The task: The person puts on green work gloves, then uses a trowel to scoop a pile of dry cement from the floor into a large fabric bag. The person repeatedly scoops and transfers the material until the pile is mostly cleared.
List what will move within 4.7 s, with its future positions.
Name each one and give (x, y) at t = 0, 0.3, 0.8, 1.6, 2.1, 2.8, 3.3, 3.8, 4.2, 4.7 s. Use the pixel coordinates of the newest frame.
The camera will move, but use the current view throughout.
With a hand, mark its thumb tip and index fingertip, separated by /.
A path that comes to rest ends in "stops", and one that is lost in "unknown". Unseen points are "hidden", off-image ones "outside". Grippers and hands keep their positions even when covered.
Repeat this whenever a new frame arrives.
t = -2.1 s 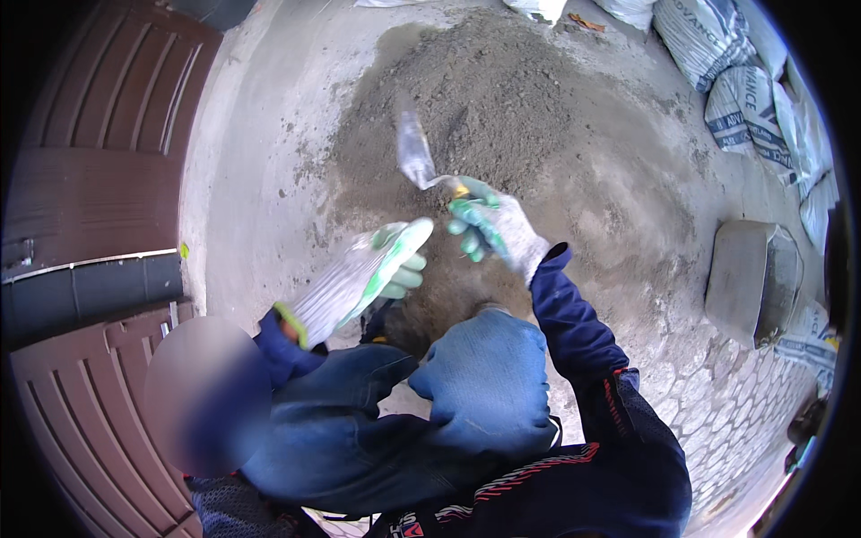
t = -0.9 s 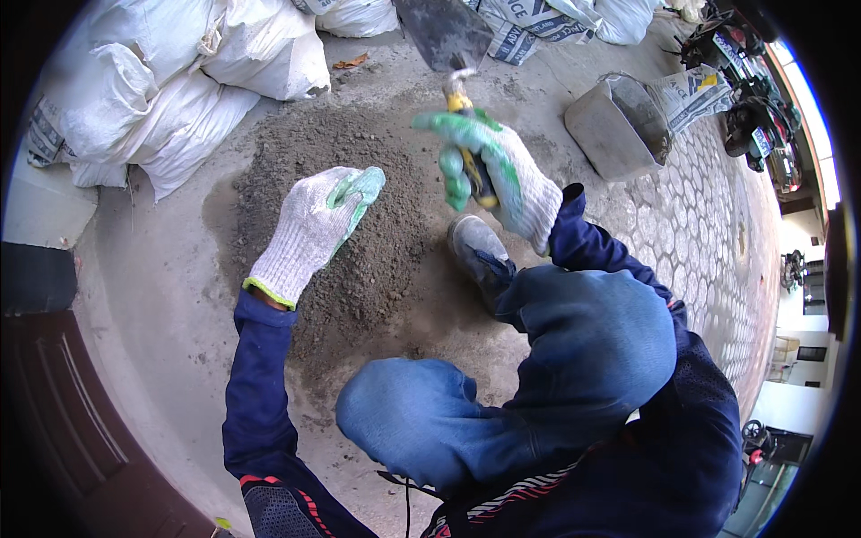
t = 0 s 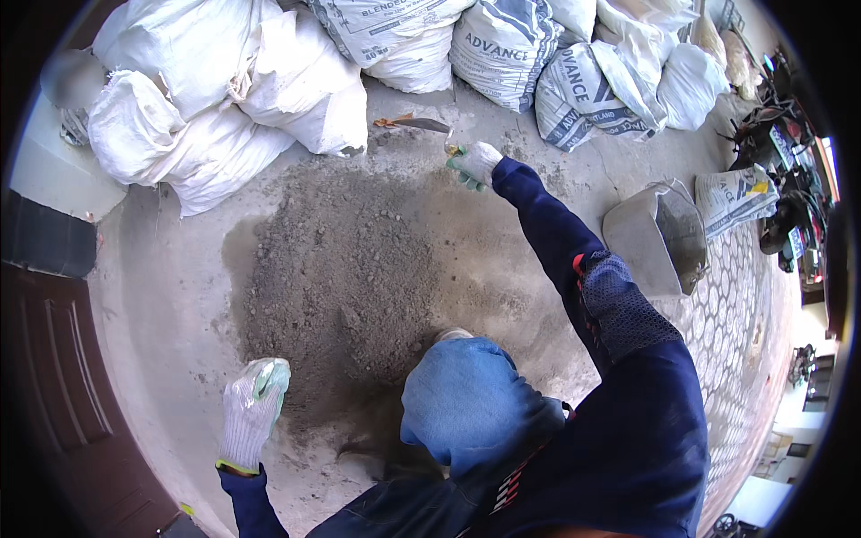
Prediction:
metal trowel with yellow and black handle: (433, 130) (427, 94) (483, 130) (427, 116) (439, 138) (417, 140) (409, 165) (421, 136) (422, 130) (395, 205)
left hand: (286, 382)/(286, 367) (326, 411)/(319, 393) (331, 380)/(327, 359) (321, 387)/(315, 369) (320, 376)/(313, 359) (323, 383)/(316, 365) (324, 381)/(318, 365) (321, 383)/(316, 366) (326, 390)/(320, 374) (330, 383)/(328, 364)
right hand: (449, 164)/(457, 170) (439, 110)/(448, 116) (480, 151)/(480, 158) (432, 148)/(440, 154) (442, 178)/(453, 179) (433, 174)/(441, 184) (421, 198)/(432, 196) (429, 163)/(440, 171) (424, 161)/(428, 163) (418, 247)/(423, 246)

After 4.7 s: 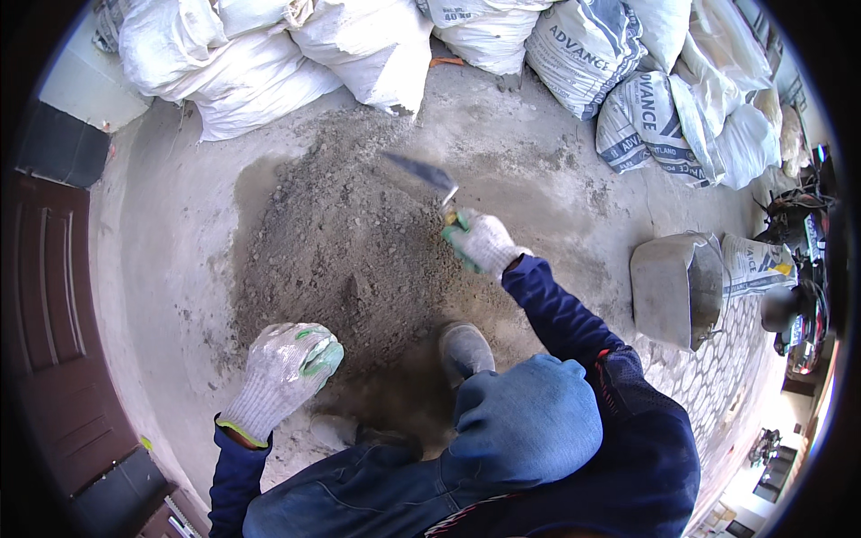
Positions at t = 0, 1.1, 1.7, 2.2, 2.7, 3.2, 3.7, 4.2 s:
metal trowel with yellow and black handle: (435, 183) (422, 122) (405, 121) (425, 154) (362, 106) (406, 148) (343, 148) (424, 228)
left hand: (327, 362)/(329, 342) (315, 370)/(312, 353) (313, 363)/(312, 344) (311, 365)/(310, 344) (307, 373)/(303, 352) (308, 368)/(306, 347) (299, 383)/(295, 364) (294, 368)/(287, 344)
right hand: (448, 234)/(452, 233) (436, 157)/(443, 157) (415, 150)/(422, 154) (437, 201)/(449, 192) (373, 135)/(377, 129) (441, 178)/(436, 168) (382, 170)/(383, 166) (471, 262)/(464, 247)

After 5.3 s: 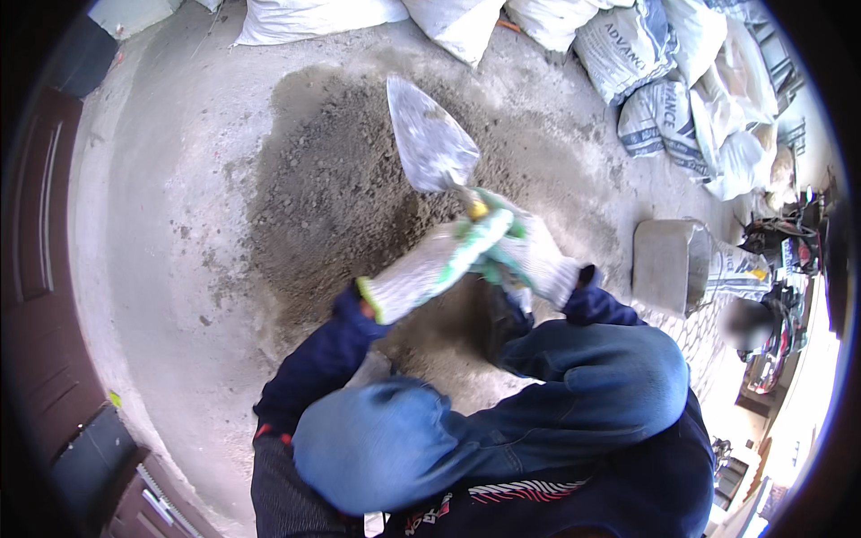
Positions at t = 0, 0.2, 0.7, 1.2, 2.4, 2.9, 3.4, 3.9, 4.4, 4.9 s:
metal trowel with yellow and black handle: (445, 164) (513, 184) (166, 250) (242, 280) (342, 226) (319, 173) (337, 144) (270, 167) (245, 233) (275, 349)
gray tub-like container with wire handle: (673, 266) (673, 266) (673, 266) (673, 266) (673, 266) (679, 268) (688, 262) (645, 173) (591, 167) (599, 169)
left hand: (492, 223)/(506, 226) (532, 270)/(534, 269) (192, 279)/(196, 286) (267, 312)/(270, 322) (362, 286)/(354, 283) (343, 251)/(333, 258) (373, 232)/(358, 232) (300, 229)/(302, 239) (264, 282)/(269, 276) (268, 376)/(291, 377)
right hand: (478, 234)/(474, 197) (512, 293)/(517, 220) (539, 287)/(510, 269) (542, 276)/(528, 257) (538, 278)/(537, 253) (707, 278)/(711, 286) (766, 234)/(752, 237) (723, 166)/(710, 175) (695, 194)/(687, 193) (650, 281)/(644, 276)

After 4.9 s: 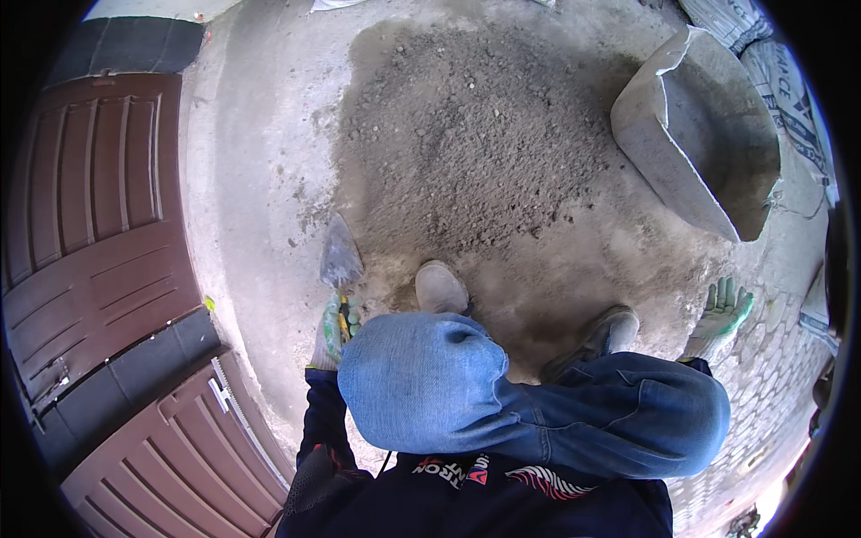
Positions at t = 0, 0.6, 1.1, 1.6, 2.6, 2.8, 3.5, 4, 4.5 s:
metal trowel with yellow and black handle: (342, 272) (389, 191) (400, 135) (713, 97) (633, 247) (633, 275) (556, 204) (758, 182) (787, 212)
left hand: (330, 294)/(352, 299) (381, 187)/(405, 203) (359, 155)/(395, 184) (686, 111)/(669, 79) (521, 264)/(527, 244) (330, 225)/(333, 209) (277, 270)/(275, 223) (331, 284)/(329, 240) (338, 301)/(335, 257)
right hand: (751, 292)/(748, 284) (724, 276)/(723, 265) (712, 278)/(708, 265) (715, 298)/(711, 286) (638, 312)/(639, 301) (646, 321)/(644, 324) (563, 209)/(563, 237) (798, 268)/(758, 251) (721, 260)/(733, 249)

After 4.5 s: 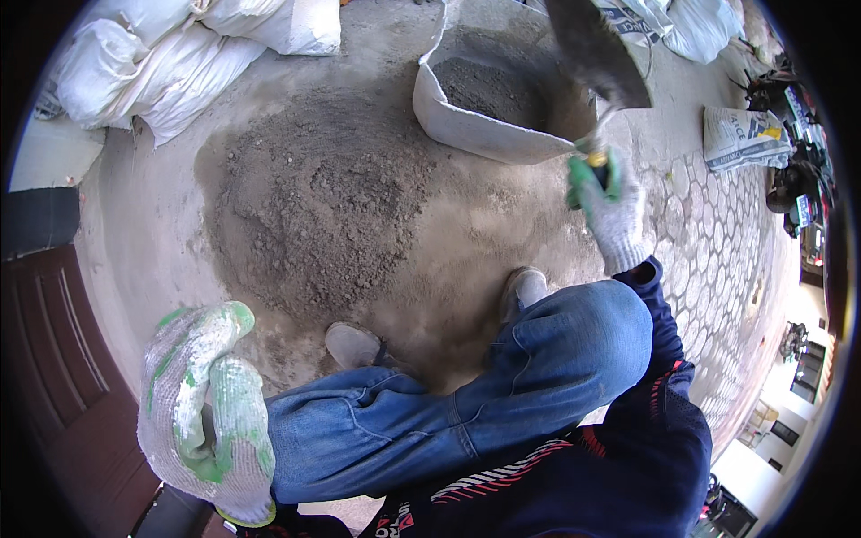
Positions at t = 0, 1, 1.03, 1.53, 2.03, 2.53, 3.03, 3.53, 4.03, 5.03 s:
metal trowel with yellow and black handle: (605, 87) (454, 200) (464, 202) (378, 252) (386, 211) (557, 76) (482, 165) (487, 231) (411, 313) (375, 219)
left hand: (226, 376)/(211, 346) (284, 389)/(271, 354) (282, 388)/(268, 352) (284, 375)/(255, 329) (284, 397)/(246, 342) (290, 377)/(260, 335) (166, 228)/(174, 195) (230, 290)/(221, 288) (226, 336)/(222, 333) (273, 269)/(266, 269)
right hand: (566, 173)/(575, 156) (485, 255)/(483, 247) (497, 248)/(494, 242) (378, 253)/(396, 271) (424, 225)/(437, 238) (587, 131)/(591, 94) (536, 225)/(526, 203) (534, 233)/(529, 215) (425, 294)/(435, 294) (397, 217)/(403, 205)

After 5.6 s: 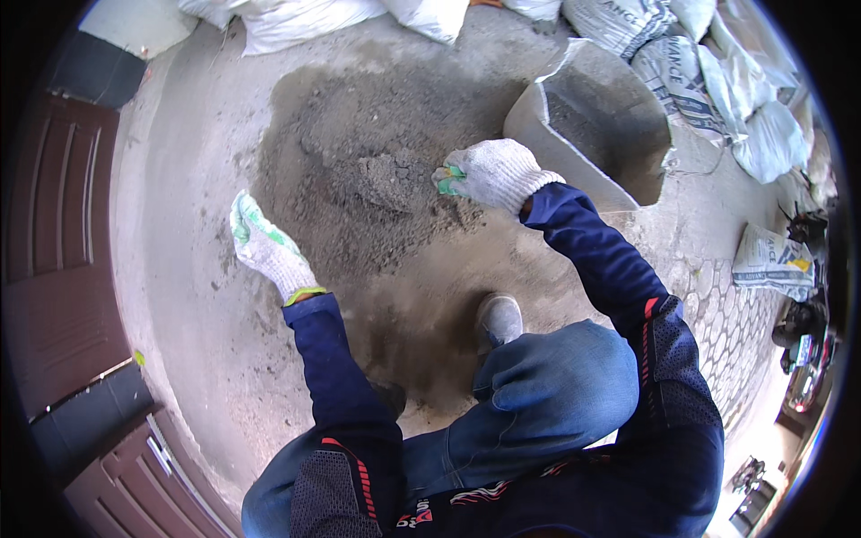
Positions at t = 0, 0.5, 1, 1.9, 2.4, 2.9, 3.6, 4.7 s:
metal trowel with yellow and black handle: (414, 182) (620, 121) (579, 150) (423, 161) (482, 144) (632, 146) (477, 110) (555, 240)
left hand: (246, 202)/(241, 194) (277, 146)/(277, 135) (259, 134)/(255, 126) (252, 195)/(247, 179) (238, 163)/(237, 146) (252, 162)/(251, 147) (244, 202)/(244, 183) (270, 204)/(266, 199)
right hand: (445, 187)/(455, 172) (663, 140)/(657, 159) (618, 219)/(606, 213) (423, 184)/(421, 172) (519, 197)/(509, 158) (642, 215)/(655, 174) (462, 155)/(482, 138) (565, 280)/(566, 277)

